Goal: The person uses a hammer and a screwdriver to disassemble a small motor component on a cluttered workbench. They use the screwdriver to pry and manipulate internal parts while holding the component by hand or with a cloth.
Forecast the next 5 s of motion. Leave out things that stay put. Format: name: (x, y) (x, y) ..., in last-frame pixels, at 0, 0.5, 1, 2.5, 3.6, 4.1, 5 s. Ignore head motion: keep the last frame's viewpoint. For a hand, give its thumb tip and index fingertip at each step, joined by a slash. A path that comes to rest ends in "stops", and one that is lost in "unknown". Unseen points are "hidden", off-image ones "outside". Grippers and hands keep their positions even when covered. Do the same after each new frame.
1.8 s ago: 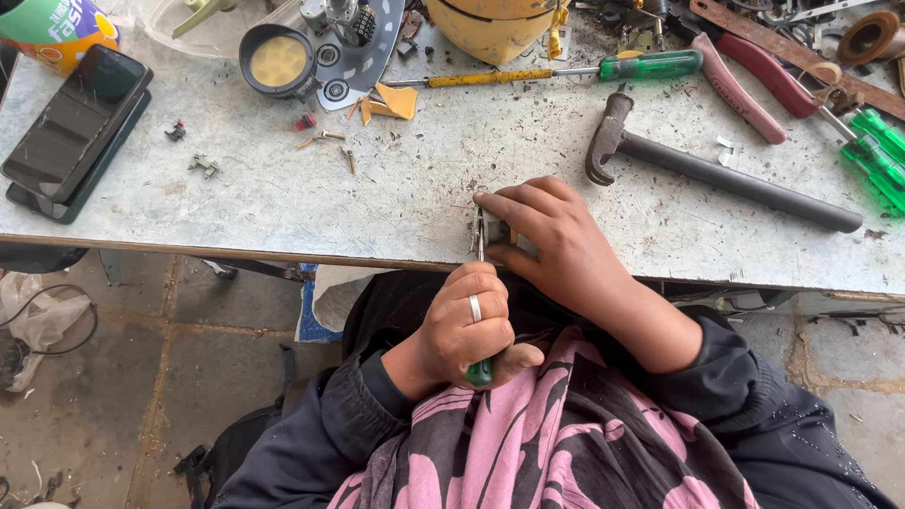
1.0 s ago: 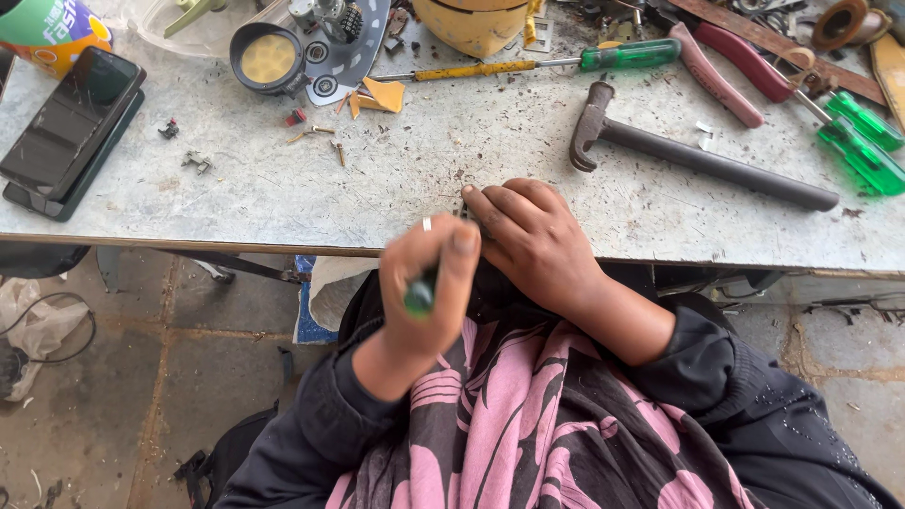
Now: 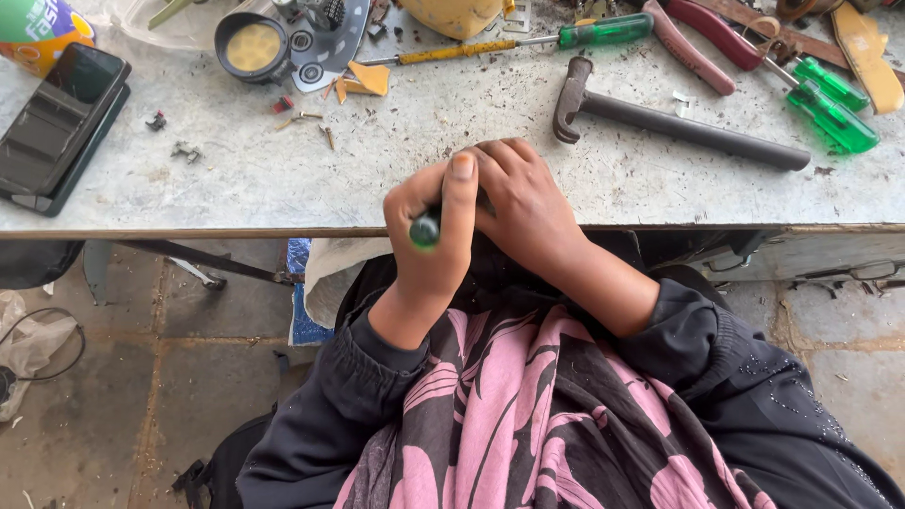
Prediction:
small green-handled screwdriver with yellow collar: (427, 228) (419, 163) (476, 178) (579, 236) (472, 132) (495, 143) (481, 154)
dark claw hammer: (659, 123) (659, 123) (659, 123) (659, 123) (677, 133) outside (778, 94)
round grey motor component with yellow knob: hidden hidden hidden (539, 169) (500, 155) (510, 155) (529, 154)
left hand: (466, 165)/(467, 205) (462, 140)/(438, 136) (497, 176)/(500, 161) (528, 218)/(524, 154) (494, 146)/(504, 147) (512, 154)/(514, 165) (521, 153)/(530, 132)
right hand: (466, 202)/(464, 157) (462, 216)/(464, 156) (535, 212)/(544, 141) (578, 263)/(568, 214) (640, 126)/(639, 83) (784, 130)/(831, 13) (748, 156)/(776, 45)

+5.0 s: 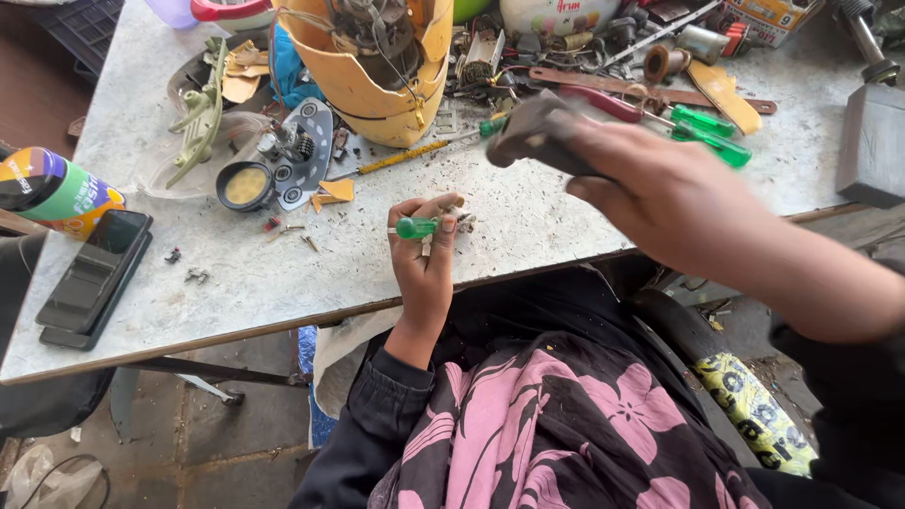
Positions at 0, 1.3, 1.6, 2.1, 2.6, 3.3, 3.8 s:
small green-handled screwdriver with yellow collar: (421, 228) (515, 253) (530, 253) (544, 269) (546, 287) (547, 315) (553, 341)
dark claw hammer: (580, 153) (549, 174) stops
round grey motor component with yellow knob: (458, 221) (517, 189) (522, 177) (489, 226) (480, 259) (482, 301) (484, 344)
dark olive patterned cloth: hidden hidden hidden hidden (331, 319) (372, 321) (447, 304)
left hand: (451, 220)/(456, 204) (498, 282)/(519, 254) (445, 296)/(442, 285) (435, 306)/(447, 294) (439, 312)/(463, 296) (453, 303)/(426, 276) (409, 309)/(429, 294)
right hand: (580, 194)/(564, 125) (516, 272)/(498, 259) (530, 286)/(519, 274) (554, 295)/(546, 290) (558, 310)/(550, 304) (566, 333)/(557, 315) (564, 356)/(548, 335)

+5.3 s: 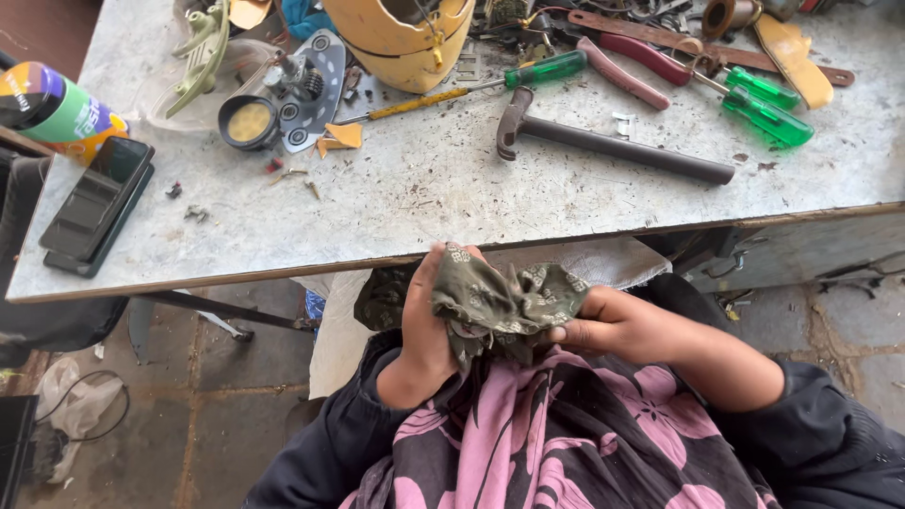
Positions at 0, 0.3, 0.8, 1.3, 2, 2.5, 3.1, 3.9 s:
small green-handled screwdriver with yellow collar: (566, 325) (514, 307) (530, 308) (516, 309) (513, 300) (481, 288) (454, 281) (477, 291)
round grey motor component with yellow knob: hidden (446, 300) (464, 309) (462, 303) (457, 293) (425, 269) (406, 262) (420, 282)
dark olive patterned cloth: (492, 300) (459, 282) (451, 293) (457, 281) (460, 262) (435, 234) (415, 245) (434, 258)
round grey cover plate with wire: hidden (446, 300) (464, 309) hidden hidden hidden (406, 262) (420, 282)
left hand: (432, 250)/(477, 265) (401, 238)/(460, 255) (440, 246)/(476, 284) (497, 279)/(485, 267) (480, 251)/(475, 220) (414, 211)/(390, 186) (369, 209)/(351, 189) (416, 217)/(408, 192)
right hand: (555, 332)/(551, 349) (515, 325)/(505, 326) (534, 330)/(541, 316) (522, 327)/(532, 306) (517, 319)/(507, 288) (480, 306)/(468, 271) (458, 295)/(450, 266) (489, 310)/(470, 271)

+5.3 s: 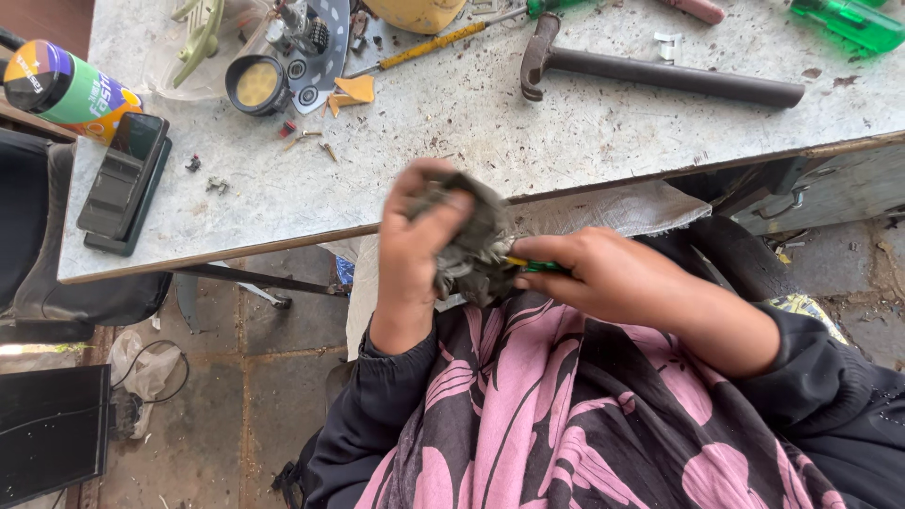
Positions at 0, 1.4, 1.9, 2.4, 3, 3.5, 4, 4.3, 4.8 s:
small green-handled screwdriver with yellow collar: (537, 264) (567, 102) (556, 93) (565, 85) (549, 95) (567, 91) stops
round grey motor component with yellow knob: (474, 259) (463, 166) (500, 159) (447, 139) (399, 129) (351, 127) (401, 155) (405, 155) (422, 147)
dark olive patterned cloth: (467, 240) (478, 220) (501, 238) (482, 221) (442, 201) (417, 205) (442, 228) (439, 225) (451, 213)
round grey cover plate with wire: hidden (471, 163) (521, 152) (461, 125) (418, 122) (362, 118) (440, 148) (443, 147) (467, 111)
left hand: (460, 196)/(452, 172) (424, 168)/(438, 143) (482, 187)/(473, 136) (417, 159)/(443, 133) (394, 148)/(371, 119) (327, 154)/(332, 130) (390, 145)/(402, 140) (396, 145)/(406, 144) (394, 141)/(412, 135)
right hand: (521, 288)/(507, 255) (568, 125)/(564, 79) (518, 182)/(508, 136) (585, 117)/(573, 67) (522, 148)/(497, 114) (453, 212)/(429, 164) (419, 171)/(400, 119) (434, 144)/(416, 113) (462, 103)/(462, 91)

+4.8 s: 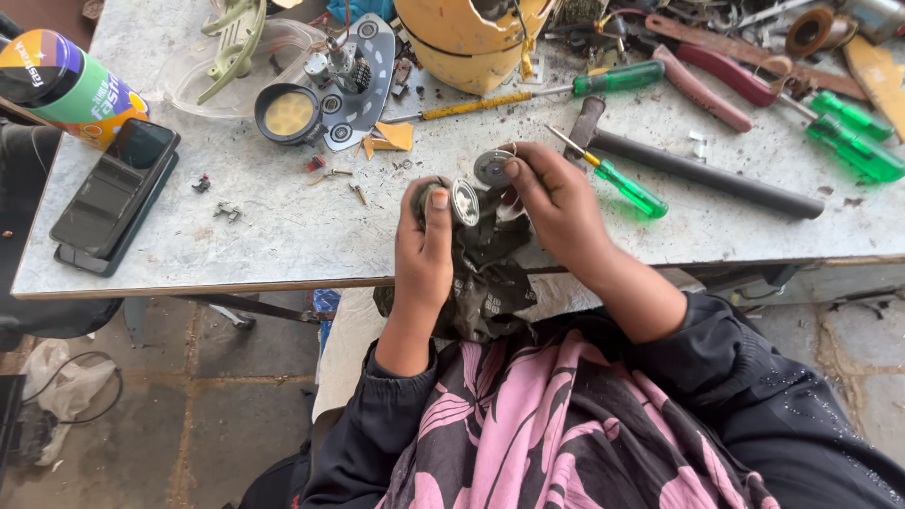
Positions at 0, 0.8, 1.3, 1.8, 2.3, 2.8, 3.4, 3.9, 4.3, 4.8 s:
round grey motor component with yellow knob: (461, 202) (386, 186) (367, 191) (376, 188) (378, 187) (377, 182) (391, 223) (427, 269) (436, 273) (443, 267)
dark olive patterned cloth: (481, 271) (454, 272) (440, 271) (444, 274) (444, 270) (441, 267) (425, 299) (416, 329) (407, 333) (414, 327)
round grey cover plate with wire: (495, 168) (522, 162) stops
small shiny metal contact piece: hidden hidden hidden hidden hidden (531, 329) (542, 273) (387, 164) (320, 190) (293, 190)
left hand: (438, 194)/(449, 188) (353, 196)/(408, 184) (333, 192)/(385, 177) (342, 194)/(386, 170) (340, 188)/(389, 169) (341, 188)/(389, 165) (359, 195)/(414, 204) (415, 231)/(450, 239) (426, 237)/(458, 252) (432, 229)/(467, 243)
right hand: (508, 167)/(506, 154) (543, 263)/(533, 247) (525, 234)/(519, 224) (553, 251)/(549, 243) (542, 278)/(536, 273) (543, 320)/(525, 321) (543, 280)/(533, 277) (384, 175)/(378, 164) (308, 196)/(305, 190) (288, 183)/(276, 184)

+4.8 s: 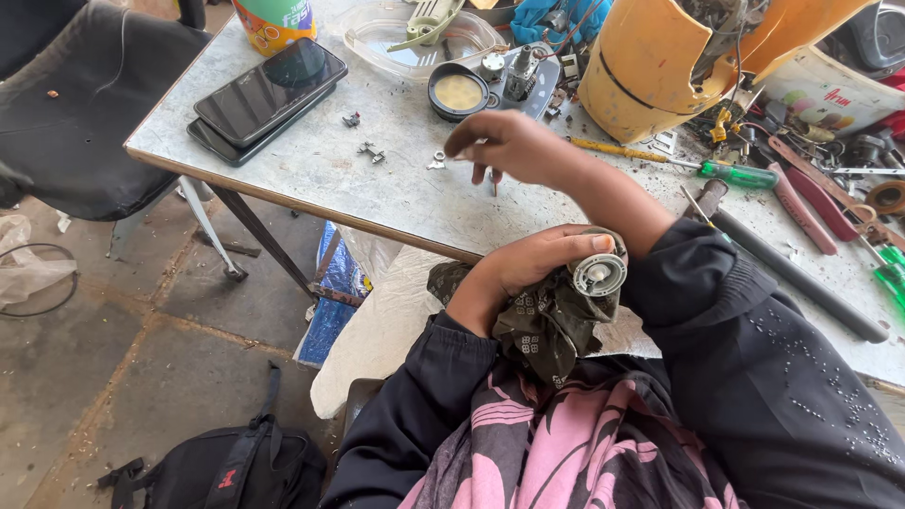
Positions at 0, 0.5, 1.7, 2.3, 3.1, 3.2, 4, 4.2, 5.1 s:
small green-handled screwdriver with yellow collar: (718, 233) (737, 242) (759, 305) (755, 305) (685, 290) (683, 292) (718, 312) (728, 315) (696, 312)
round grey motor component with yellow knob: (598, 274) (594, 244) (602, 238) (601, 246) (555, 220) (552, 221) (597, 247) (604, 255) (570, 243)
dark olive patterned cloth: (547, 320) (558, 310) (587, 311) (596, 313) (582, 303) (579, 307) (609, 311) (615, 314) (595, 299)
left hand: (608, 238)/(626, 261) (586, 211)/(609, 234) (593, 208)/(605, 217) (593, 205)/(603, 225) (553, 192)/(578, 220) (548, 193)/(576, 217) (590, 206)/(603, 225) (604, 216)/(609, 235) (549, 205)/(579, 223)
right hand: (466, 154)/(450, 151) (689, 246)/(690, 218) (702, 331)/(688, 280) (697, 332)/(679, 283) (631, 319)/(623, 270) (629, 318)/(621, 270) (674, 341)/(657, 296) (684, 348)/(665, 301) (641, 340)/(629, 279)

